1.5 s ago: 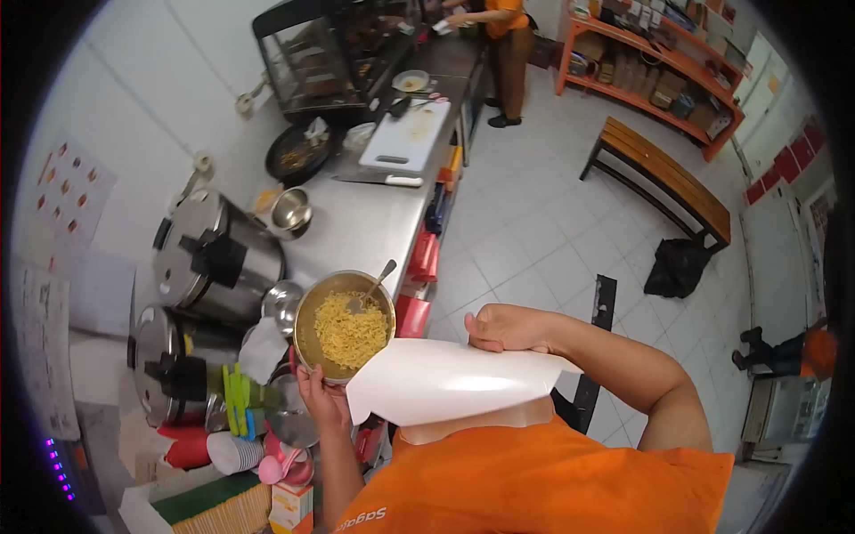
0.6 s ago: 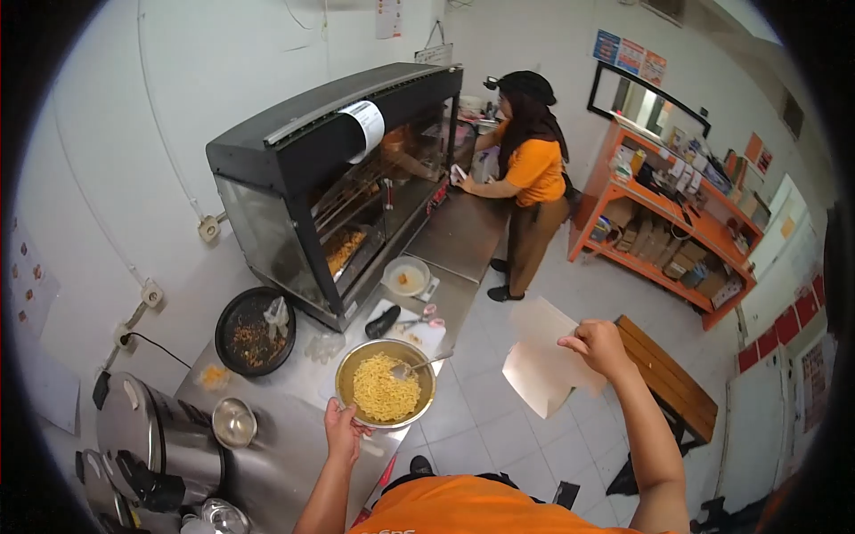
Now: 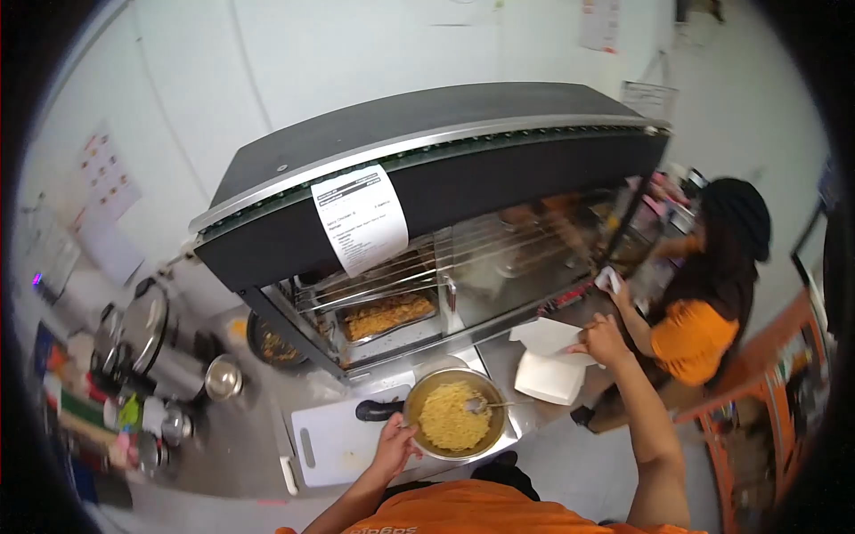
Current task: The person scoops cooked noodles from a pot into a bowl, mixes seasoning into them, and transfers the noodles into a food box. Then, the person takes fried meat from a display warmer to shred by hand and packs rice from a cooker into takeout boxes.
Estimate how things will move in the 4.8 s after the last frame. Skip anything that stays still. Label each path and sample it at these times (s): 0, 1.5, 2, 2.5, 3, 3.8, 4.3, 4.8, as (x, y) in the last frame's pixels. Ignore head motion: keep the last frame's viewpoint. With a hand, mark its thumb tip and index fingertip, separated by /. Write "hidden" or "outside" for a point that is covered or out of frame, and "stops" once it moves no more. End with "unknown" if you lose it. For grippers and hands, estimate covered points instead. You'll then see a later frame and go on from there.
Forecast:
metal mixing bowl: (456, 414) (520, 394) (524, 391) stops
white paper takeout box: (549, 366) (563, 325) stops
metal spoon: (486, 406) (534, 405) (543, 394) (530, 403) (536, 374) (539, 401) (536, 398) (533, 394)
yellow cooked noodles: (453, 417) (515, 393) (523, 394) stops
left hand: (413, 423)/(409, 419) (503, 413)/(500, 415) (506, 410)/(503, 414) (511, 408)/(506, 414) (507, 406)/(502, 410) (510, 407)/(506, 411) (503, 407)/(500, 411) (509, 404)/(504, 405)
right hand: (570, 350)/(587, 337) (539, 394)/(541, 401) (554, 394)/(550, 391) (538, 390)/(539, 398) (552, 377)/(553, 376) (548, 396)/(549, 399) (562, 378)/(565, 377) (550, 389)/(549, 390)

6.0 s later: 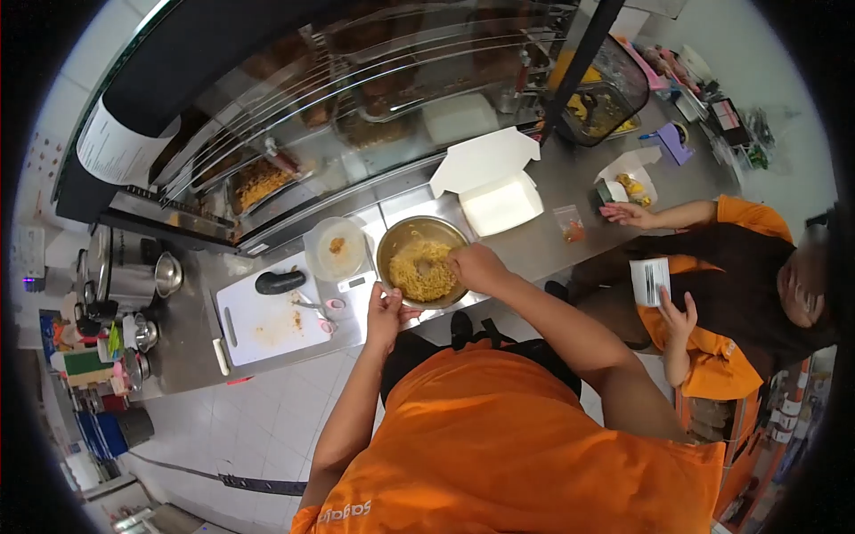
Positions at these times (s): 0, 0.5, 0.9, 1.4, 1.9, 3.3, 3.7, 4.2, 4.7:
metal spoon: (436, 264) (457, 278) (443, 272) (438, 272) (434, 272) hidden (430, 271) (425, 278) (429, 271)
right hand: (451, 267)/(455, 269) (471, 268)/(475, 266) (454, 275)/(459, 275) (472, 248)/(475, 247) (448, 272)/(453, 272) (462, 244)/(465, 245) (457, 256)/(457, 263) (447, 270)/(451, 272) (464, 267)/(468, 268)

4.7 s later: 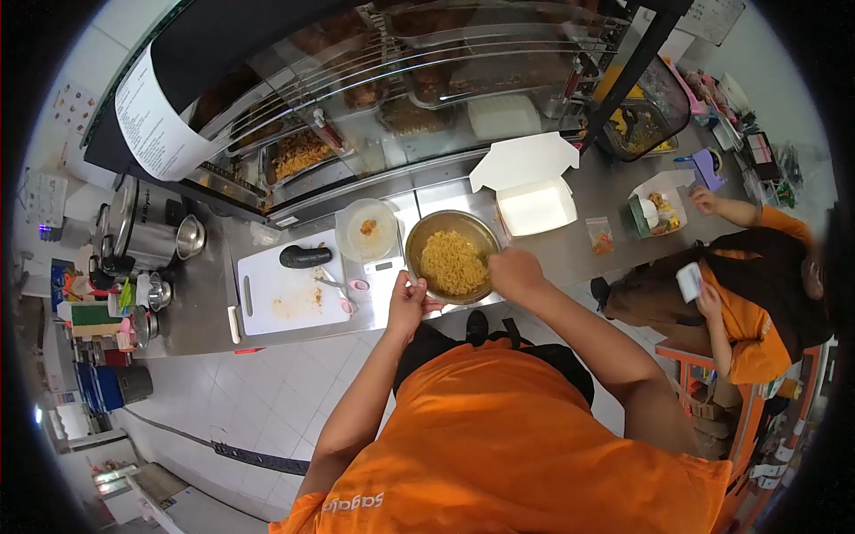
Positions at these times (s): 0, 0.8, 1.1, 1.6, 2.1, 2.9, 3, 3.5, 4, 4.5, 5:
metal mixing bowl: (452, 256) (453, 260) (454, 261) (454, 267) (471, 244) (478, 231) (515, 200) (555, 189) (566, 172) (566, 177) (565, 180)
metal spoon: (459, 264) (466, 253) (467, 284) (485, 279) (492, 267) (496, 254) (517, 226) (545, 199) (544, 184) (524, 205) (542, 207)
yellow cooked noodles: (453, 262) (450, 267) (450, 258) (454, 266) (471, 249) (476, 237) (503, 208) (527, 203) (521, 212) (534, 206) (534, 206)
left hand: (423, 274)/(418, 275) (424, 279)/(420, 279) (426, 280)/(422, 280) (422, 281)/(416, 278) (433, 250)/(427, 243) (436, 228)/(431, 222) (478, 187)/(471, 183) (543, 166)/(542, 156) (548, 152)/(548, 143) (546, 162)/(541, 153) (550, 163)/(548, 155)
right hand: (495, 263)/(498, 265) (487, 258)/(491, 261) (481, 276)/(480, 280) (497, 277)/(502, 286) (511, 271)/(511, 277) (515, 265)/(520, 273) (535, 239)/(538, 248) (561, 218)/(562, 217) (561, 193)/(559, 192) (533, 221)/(530, 215) (551, 223)/(548, 228)

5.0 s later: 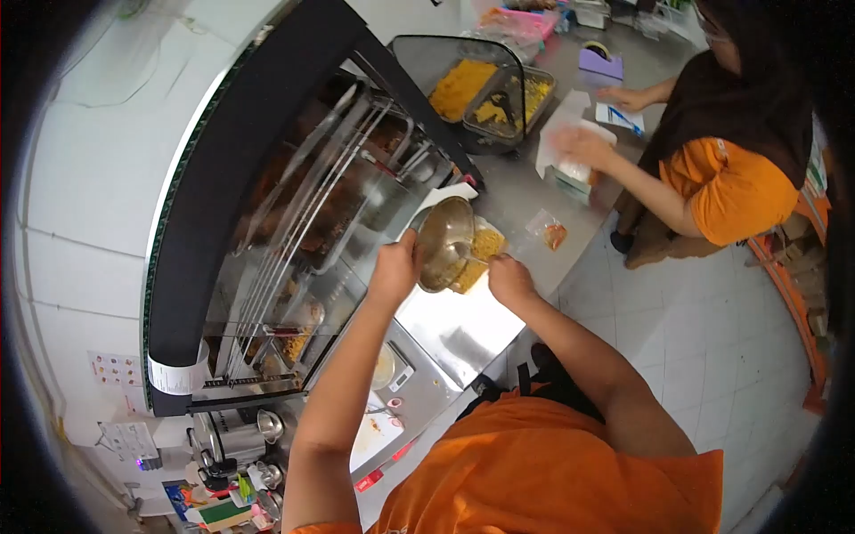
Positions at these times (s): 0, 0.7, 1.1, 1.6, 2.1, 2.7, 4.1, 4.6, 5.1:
metal mixing bowl: (444, 243) (445, 234) (440, 236) (395, 280) (382, 375) (318, 481) (295, 473) stops
metal spoon: (472, 258) hidden hidden hidden hidden (308, 476) hidden hidden hidden
small clear plastic bag: (548, 231) (548, 231) (548, 231) (548, 231) (548, 231) (548, 231) (548, 231) (549, 231) (536, 259)
left hand: (420, 243)/(413, 239) (415, 246)/(416, 237) (409, 250)/(406, 240) (364, 302)/(360, 309) (369, 408)/(368, 408) (324, 500)/(326, 500) (423, 481)/(425, 478) (431, 367)/(438, 361) (475, 323)/(474, 315)
right hand: (488, 264)/(492, 268) (489, 239)/(494, 242) (500, 240)/(504, 241) (477, 255)/(482, 256) (415, 321)/(416, 313) (284, 446)/(293, 462) outside (548, 232)/(553, 219) (531, 256)/(532, 251)

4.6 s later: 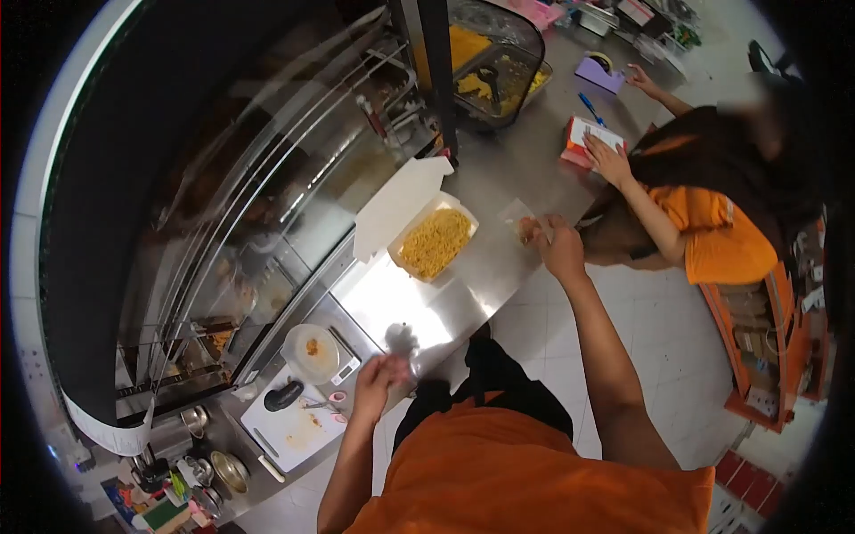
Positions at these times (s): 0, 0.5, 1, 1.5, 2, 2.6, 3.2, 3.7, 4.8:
small clear plastic bag: (522, 224) (501, 250) (425, 348) (340, 420) (310, 448) (301, 453) (281, 452) (291, 460) (278, 462)
left hand: (394, 367)/(400, 359) (449, 321)/(446, 310) (397, 363)/(397, 357) (308, 444)/(314, 443) (276, 460)/(281, 463) (269, 465)/(270, 467) (271, 472)/(260, 459) (278, 475)/(267, 466) (263, 477)/(253, 470)
right hand: (534, 230)/(540, 216) (509, 251)/(509, 245) (417, 348)/(409, 339) (318, 441)/(322, 440) (281, 463)/(283, 464) (280, 466)/(291, 463) (246, 472)/(254, 466) (132, 279)/(124, 261) (131, 242)/(122, 225)

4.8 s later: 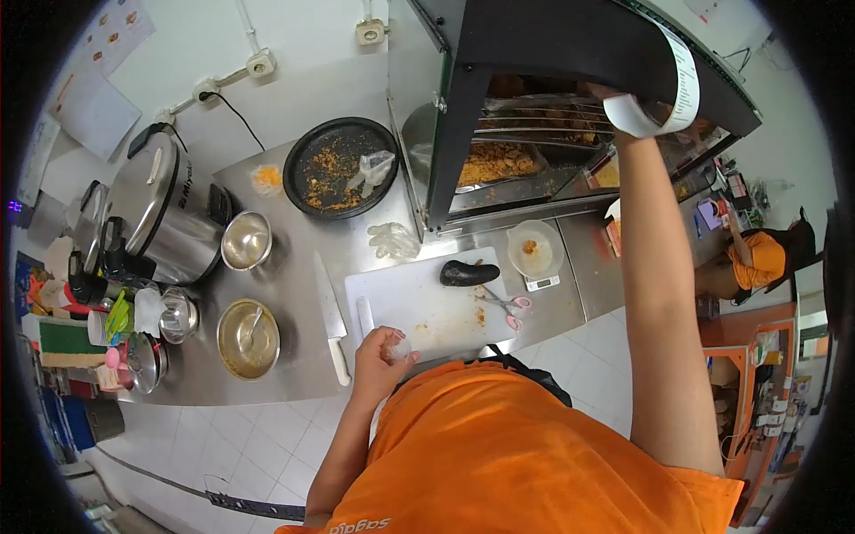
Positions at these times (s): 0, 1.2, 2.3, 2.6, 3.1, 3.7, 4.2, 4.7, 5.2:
small clear plastic bag: (398, 350) (388, 357) (395, 362) (396, 365) (401, 366) (405, 370) (407, 358) (434, 338) (429, 332)
piece of fried meat: hidden (446, 306) (450, 326) (448, 319) (452, 325) (479, 307) (464, 304) (457, 324) (463, 319)
left hand: (417, 352)/(402, 337) (410, 359)/(394, 350) (415, 364)/(398, 354) (416, 367)/(399, 358) (422, 369)/(404, 359) (428, 378)/(413, 363) (428, 370)/(416, 344) (438, 350)/(432, 326) (435, 342)/(431, 323)
right hand: (588, 55)/(594, 43) (457, 297)/(460, 294) (458, 319)/(463, 315) (466, 318)/(461, 313) (479, 317)/(476, 310) (446, 328)/(444, 323) (477, 298)/(478, 298) (476, 316)/(474, 309) (482, 312)/(481, 308)

